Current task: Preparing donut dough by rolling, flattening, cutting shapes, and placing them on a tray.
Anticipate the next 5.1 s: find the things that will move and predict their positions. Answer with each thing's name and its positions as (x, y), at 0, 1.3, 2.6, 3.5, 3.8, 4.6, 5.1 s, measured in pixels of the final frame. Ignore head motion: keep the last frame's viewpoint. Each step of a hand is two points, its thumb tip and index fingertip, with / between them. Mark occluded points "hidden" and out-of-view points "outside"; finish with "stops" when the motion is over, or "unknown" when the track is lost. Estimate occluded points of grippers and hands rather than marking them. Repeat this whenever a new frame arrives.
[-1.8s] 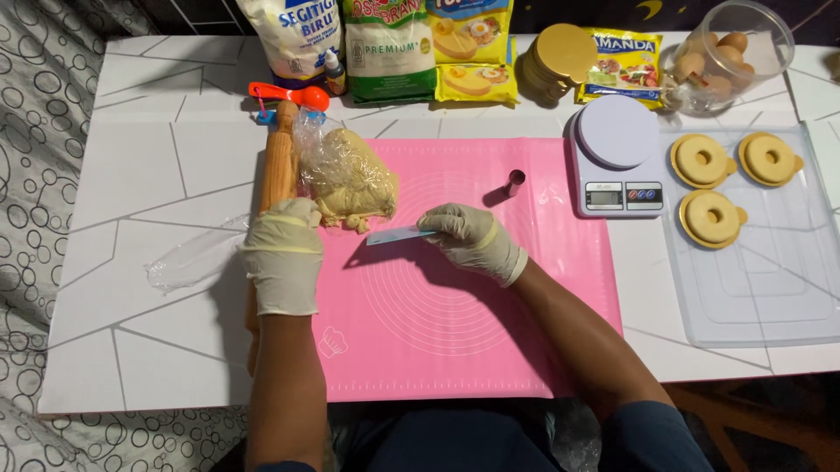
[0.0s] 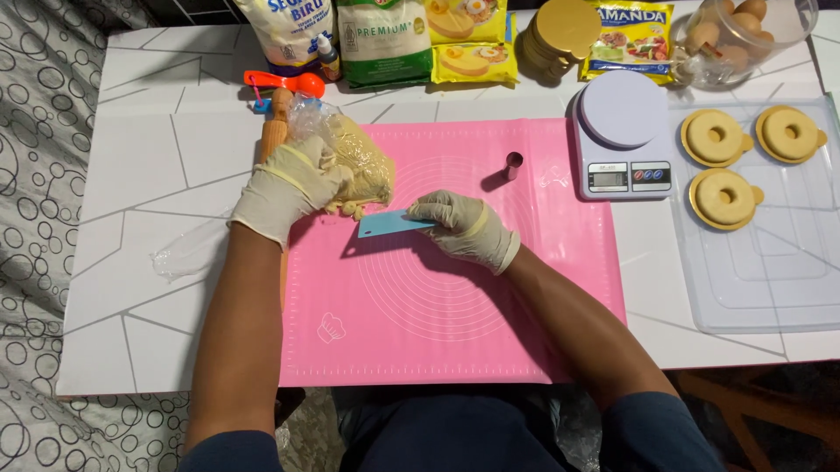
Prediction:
blue plastic dough scraper: (396, 223) (397, 183) (332, 172) (366, 192) (364, 188) (364, 178) (357, 166)
left hand: (336, 178)/(314, 172) (345, 138)/(336, 145) (327, 164)/(324, 158) (320, 154)/(287, 81) (325, 162)/(309, 118) (321, 145)/(318, 130) (323, 159)/(319, 151)
right hand: (421, 222)/(408, 215) (427, 206)/(416, 206) (357, 179)/(364, 181) (407, 208)/(366, 177) (425, 207)/(374, 186) (386, 194)/(380, 181) (383, 173)/(377, 170)

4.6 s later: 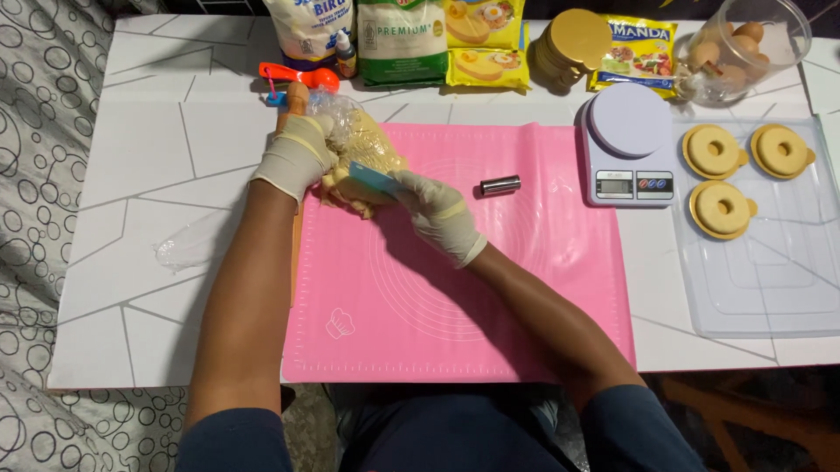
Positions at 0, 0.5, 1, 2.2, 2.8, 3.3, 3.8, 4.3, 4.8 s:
blue plastic dough scraper: (377, 180) (373, 167) (344, 183) (364, 205) (341, 188) (345, 199) (356, 215) (378, 250) (434, 211)
small portion of dough: hidden hidden hidden hidden hidden hidden (372, 215) (376, 234) (398, 237)
left hand: (329, 145)/(326, 130) (331, 159)/(326, 151) (341, 161)/(332, 144) (344, 159)/(331, 144) (339, 175)/(324, 156) (341, 176)/(329, 149) (337, 173)/(329, 151) stops
right hand: (397, 196)/(392, 183) (398, 175)/(393, 172) (369, 187)/(359, 178) (410, 215)/(389, 210) (364, 187)/(363, 185) (343, 214)/(364, 206) (364, 228)/(383, 222) (409, 246)/(411, 253) (455, 216)/(439, 207)

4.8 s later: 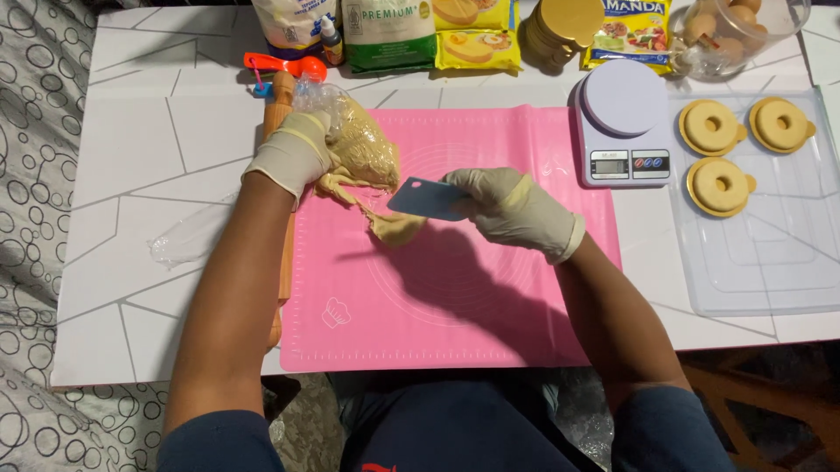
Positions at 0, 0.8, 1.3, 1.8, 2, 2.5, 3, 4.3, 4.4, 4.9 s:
blue plastic dough scraper: (430, 199) (354, 161) (368, 162) (394, 167) (362, 162) (358, 156) (364, 159) (350, 186) (358, 187) (383, 182)
small portion of dough: (395, 228) (395, 228) (392, 224) (507, 153) (613, 86) (635, 95) stops
large dough lump in plastic wrap: (358, 144) (346, 126) stops
left hand: (334, 159)/(327, 139) (318, 129)/(325, 127) (355, 144)/(336, 110) (378, 129)/(371, 135) (418, 210)/(421, 204) (406, 189)/(399, 166) (379, 168)/(376, 158) (299, 167)/(302, 152) (303, 164)/(304, 152) (317, 170)/(314, 153)
right hand: (451, 204)/(435, 194) (364, 154)/(374, 147) (399, 251)/(402, 222) (504, 157)/(505, 144) (597, 87)/(598, 106) (457, 153)/(455, 153) (410, 185)/(409, 176) (378, 183)/(372, 175) (381, 186)/(379, 175) (406, 181)/(397, 167)

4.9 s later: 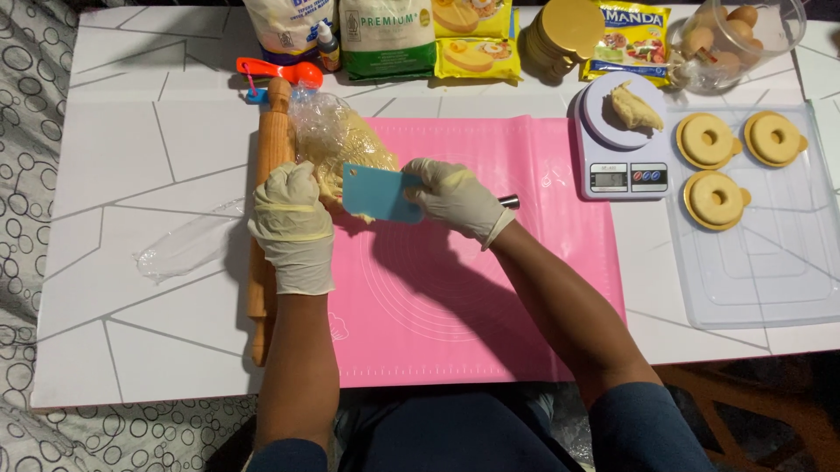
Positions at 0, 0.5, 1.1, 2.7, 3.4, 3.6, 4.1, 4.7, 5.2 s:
blue plastic dough scraper: (382, 194) (362, 175) (358, 177) (346, 211) (339, 217) (339, 217) (339, 217) (357, 215) (368, 179)
left hand: (314, 183)/(311, 165) (341, 175)/(331, 161) (323, 175)/(309, 149) (384, 193)/(385, 162) (388, 203)/(365, 168) (395, 204)/(383, 170) (393, 189)/(392, 154) (319, 161)/(315, 128) (299, 152)/(293, 129)
right hand: (406, 194)/(397, 180) (379, 214)/(357, 180) (563, 109)/(569, 103) (478, 149)/(491, 116) (486, 155)/(491, 129) (491, 153)/(494, 126) (503, 149)/(505, 124) (374, 223)/(368, 183) (385, 194)/(386, 177)

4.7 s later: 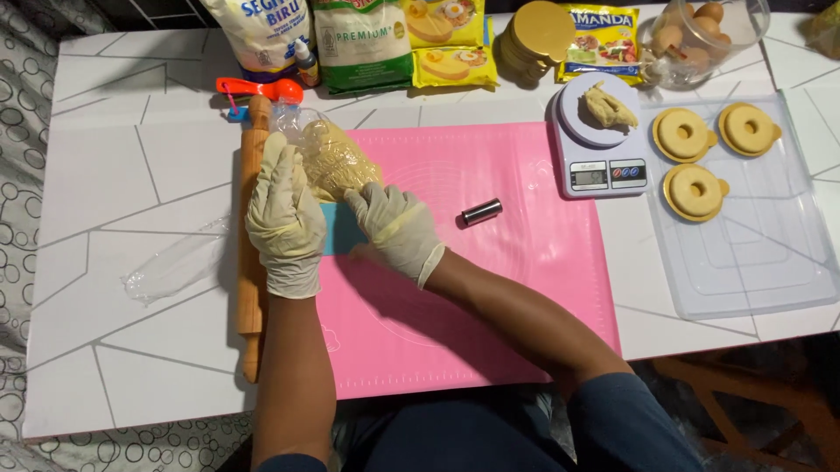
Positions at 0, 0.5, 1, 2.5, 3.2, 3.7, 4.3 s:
blue plastic dough scraper: (340, 227) (349, 191) (337, 195) (351, 195) (373, 197) (346, 183) (336, 202)
left hand: (297, 176)/(291, 144) (277, 168)/(270, 146) (299, 202)/(264, 170) (313, 187)/(294, 168) (323, 180)/(304, 167) (323, 183)/(303, 178) (304, 198)/(294, 199)
right hand: (358, 234)/(348, 194) (367, 204)/(367, 188) (355, 194)/(346, 192) (372, 195)/(360, 186) (381, 195)/(369, 176) (362, 206)/(360, 202) (447, 164)/(449, 159)

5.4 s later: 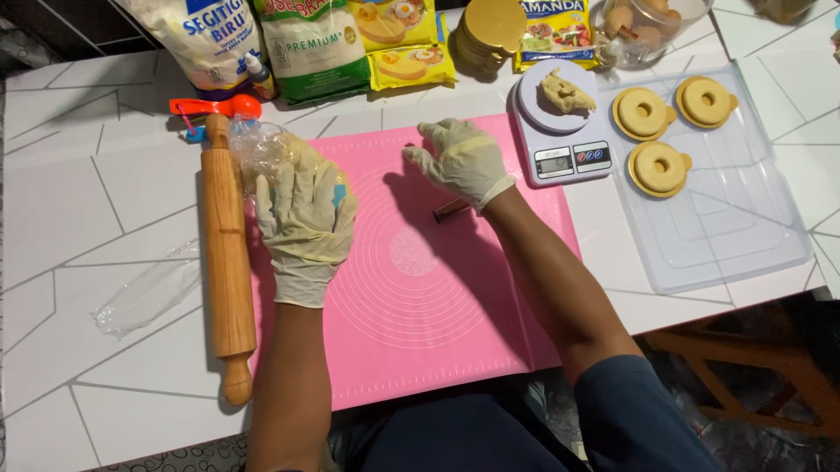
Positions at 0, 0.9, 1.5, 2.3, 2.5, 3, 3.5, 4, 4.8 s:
small metal cylinder cutter: (451, 210) (451, 210) (451, 210) (451, 210) (451, 210) (451, 210) (451, 210) (475, 141) (488, 135)
small portion of dough: (566, 94) (559, 90) (555, 88) (429, 231) (417, 267) (430, 262) (431, 257) (435, 263) hidden
left hand: (340, 180)/(309, 157) (344, 201)/(328, 170) (346, 202)/(329, 171) (347, 204)/(330, 173) (349, 202)/(330, 170) (353, 203)/(331, 170) (357, 204)/(335, 168) (363, 204)/(337, 165) (347, 194)/(326, 164)
right hand: (415, 149)/(417, 126) (519, 74)/(524, 54) (537, 94)/(550, 88) (460, 233)/(421, 221) (423, 286)/(401, 255) (426, 303)/(423, 260) (419, 287)/(408, 267) (473, 159)/(465, 135) (419, 285)/(390, 256)

